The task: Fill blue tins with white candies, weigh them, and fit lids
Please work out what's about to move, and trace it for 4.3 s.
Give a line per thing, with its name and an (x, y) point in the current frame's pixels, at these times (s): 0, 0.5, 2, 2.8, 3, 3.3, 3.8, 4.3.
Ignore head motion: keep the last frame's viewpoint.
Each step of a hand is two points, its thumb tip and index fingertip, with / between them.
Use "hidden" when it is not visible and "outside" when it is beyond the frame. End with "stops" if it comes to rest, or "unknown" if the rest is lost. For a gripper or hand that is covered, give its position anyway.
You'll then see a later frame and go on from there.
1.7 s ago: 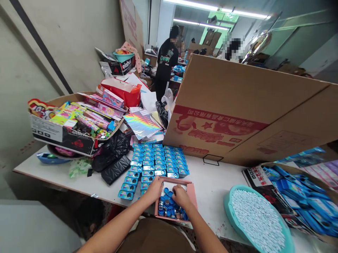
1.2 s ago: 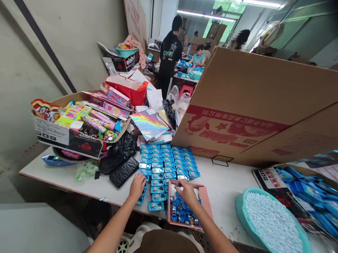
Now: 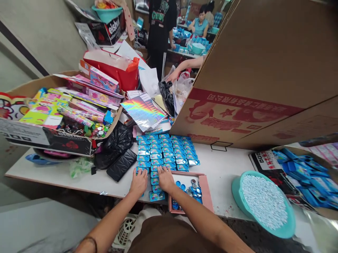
left hand: (147, 176)/(150, 172) (150, 174)/(151, 172) (143, 178)/(143, 176) (144, 178)/(141, 176) (143, 177)/(132, 168) (145, 178)/(134, 173) (148, 176)/(140, 174) (157, 181)/(154, 174)
right hand: (160, 179)/(158, 167) (179, 174)/(173, 169) (180, 182)/(176, 182) (162, 174)/(160, 172) (162, 176)/(160, 168) (161, 175)/(164, 170) (161, 175)/(163, 170) (179, 168)/(177, 169)

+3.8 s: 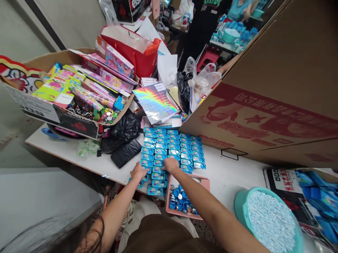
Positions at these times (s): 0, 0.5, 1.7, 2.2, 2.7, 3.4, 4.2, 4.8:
left hand: (148, 168)/(141, 164) (157, 177)/(154, 169) unknown
right hand: (162, 170)/(164, 166) (182, 168)/(179, 169) unknown

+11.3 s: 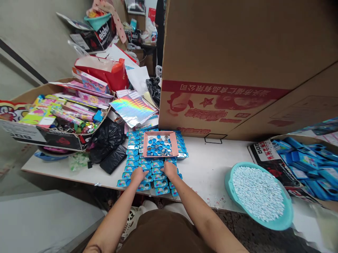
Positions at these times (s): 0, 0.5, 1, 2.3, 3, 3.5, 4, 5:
left hand: (148, 171)/(144, 174) (150, 171)/(144, 172) (150, 172)/(145, 173) (148, 181)/(148, 182) (151, 179)/(145, 183) (152, 178)/(145, 184) (151, 178)/(145, 182) (144, 184)/(145, 189)
right hand: (161, 169)/(164, 167) (162, 169)/(164, 165) (162, 170)/(165, 167) (168, 153)/(170, 153) (174, 153)/(171, 150) (164, 176)/(164, 174) (163, 175)/(166, 172) (170, 180)/(169, 184)

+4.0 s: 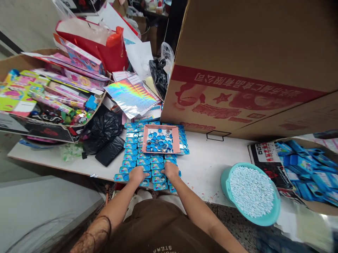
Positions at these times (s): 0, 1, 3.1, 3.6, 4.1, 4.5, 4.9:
left hand: (149, 174)/(143, 178) (142, 181)/(143, 187) unknown
right hand: (162, 172)/(165, 168) (169, 179)/(168, 182) unknown

